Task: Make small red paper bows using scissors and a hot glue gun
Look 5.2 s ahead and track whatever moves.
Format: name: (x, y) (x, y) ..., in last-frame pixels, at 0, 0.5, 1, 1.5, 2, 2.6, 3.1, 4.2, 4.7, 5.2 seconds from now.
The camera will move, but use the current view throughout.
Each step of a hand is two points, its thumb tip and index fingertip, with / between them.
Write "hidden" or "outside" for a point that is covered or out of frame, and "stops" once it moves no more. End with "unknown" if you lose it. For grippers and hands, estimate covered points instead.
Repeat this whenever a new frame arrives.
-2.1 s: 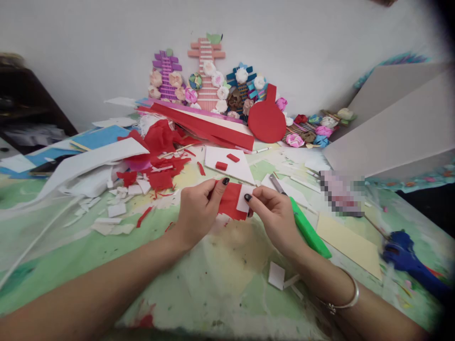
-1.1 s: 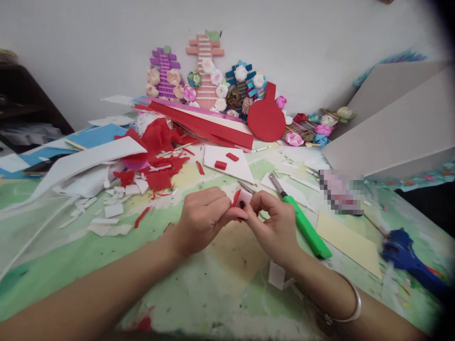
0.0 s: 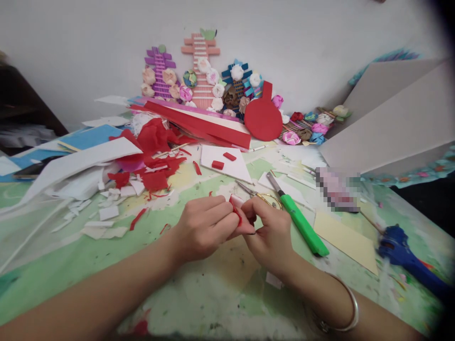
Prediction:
red paper piece with white foam square: (242, 218) (238, 206) (240, 215) (240, 219) (244, 216) (243, 205) (237, 203) (235, 211) (234, 209) (228, 206)
left hand: (249, 226)/(224, 236) (249, 215)/(229, 227) (228, 179)/(233, 193) (241, 199)/(245, 206) (239, 194)/(250, 200) (236, 193)/(245, 202) (230, 196)/(237, 199) (230, 199)/(244, 194) (230, 197)/(244, 192) (234, 198)/(236, 197)
right hand: (237, 214)/(246, 226) (237, 213)/(240, 220) (236, 209)/(231, 207) (235, 210)/(233, 215) (238, 207)/(232, 205) (240, 205)/(235, 199) (249, 189)/(246, 198) (243, 202)/(247, 202) (244, 200)/(247, 203) (235, 211)/(238, 196)

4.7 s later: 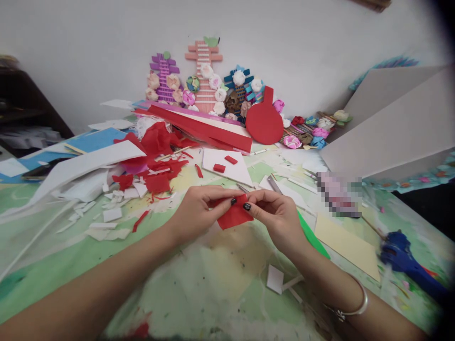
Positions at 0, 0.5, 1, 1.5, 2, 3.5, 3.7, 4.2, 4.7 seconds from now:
red paper piece with white foam square: (235, 212) (229, 209) (234, 206) (234, 204) (232, 200) (233, 212) stops
left hand: (231, 201)/(245, 196) (235, 201)/(237, 200) (241, 229)/(245, 192) (238, 209)/(240, 198) (239, 202)/(240, 204) (235, 208)/(239, 206) (235, 209)/(240, 207) (235, 208)/(239, 209) (242, 209)/(238, 221)
right hand: (245, 204)/(248, 206) (236, 214)/(239, 199) (246, 211)/(258, 185) (243, 211)/(244, 199) (241, 213)/(240, 202) (239, 208)/(242, 202) (238, 210)/(242, 205) (238, 212)/(240, 208) (243, 207)/(247, 203)

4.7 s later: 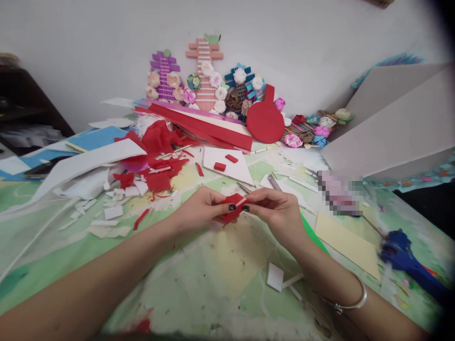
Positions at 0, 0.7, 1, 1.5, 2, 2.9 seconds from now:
red paper piece with white foam square: (232, 207) (236, 199) (233, 197) (226, 207) (209, 185) (200, 175)
left hand: (243, 207)/(239, 220) (233, 202)/(239, 202) (227, 193)/(229, 200) (230, 204)/(230, 206) (217, 185)/(217, 184) (210, 173)/(206, 173)
right hand: (244, 205)/(248, 202) (243, 203)/(244, 194) (243, 206)/(241, 194) (239, 216)/(234, 205) (249, 209)/(240, 205) (208, 222)/(199, 212)

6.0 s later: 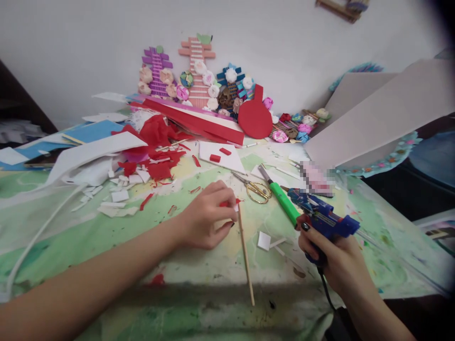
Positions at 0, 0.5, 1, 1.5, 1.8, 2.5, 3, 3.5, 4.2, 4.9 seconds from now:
red paper piece with white foam square: (230, 203) (230, 203) (230, 203) (230, 203) (230, 203) (230, 203) (215, 204) stops
blue hot glue gun: (323, 217) (332, 221) (360, 223) (325, 232) (322, 234) (290, 235) (254, 216) (245, 215) (252, 215) (262, 214)
thin wooden stick: (246, 254) (253, 259) (246, 165) (200, 174) stops
left hand: (229, 219)/(236, 223) (252, 244)/(244, 244) (235, 163)/(236, 168) (218, 201)/(210, 204) (224, 217)/(220, 216) (198, 177)/(199, 171) (220, 214)/(220, 188) (217, 213)/(222, 192) stops
right hand: (305, 224)/(300, 222) (310, 225)/(306, 222) (329, 223)/(330, 220) (298, 237)/(291, 236) (295, 241)/(288, 243) (272, 244)/(274, 252) (244, 228)/(242, 224) (238, 226)/(234, 215) (244, 224)/(241, 218) (253, 224)/(248, 216)

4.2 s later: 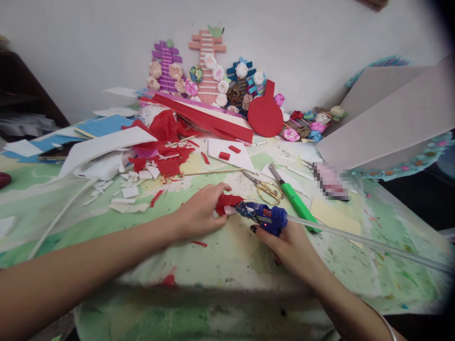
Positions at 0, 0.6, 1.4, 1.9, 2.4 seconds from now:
blue hot glue gun: (263, 216) (274, 216) (262, 220) (274, 216) hidden
right hand: (257, 226)/(253, 220) (267, 227)/(261, 218) (256, 231)/(251, 223) (269, 228)/(263, 217) unknown

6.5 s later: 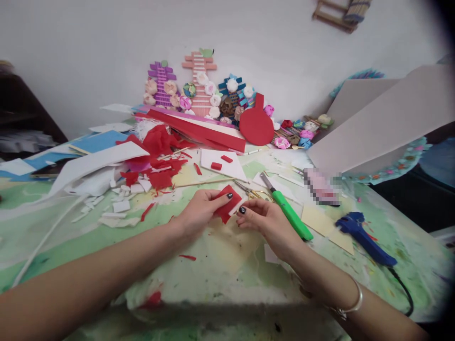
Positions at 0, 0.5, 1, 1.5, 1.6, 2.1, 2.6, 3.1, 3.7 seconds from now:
red paper piece with white foam square: (229, 203) (235, 206) (242, 203) (245, 207) (246, 209) (246, 216) stops
left hand: (237, 196)/(239, 203) (238, 201)/(244, 206) (236, 209)/(245, 204) (237, 219)/(249, 215) (237, 220)/(249, 218) (234, 232)/(248, 227) (232, 229)/(248, 222) (225, 233)/(238, 227) (226, 233)/(239, 225)
right hand: (240, 209)/(240, 209) (238, 213)/(238, 203) (239, 210)/(244, 202) (243, 211)/(247, 204) (244, 211)/(248, 205) (252, 218)/(252, 204) (255, 221)/(261, 209) (251, 222)/(261, 211) (251, 221)/(259, 212)

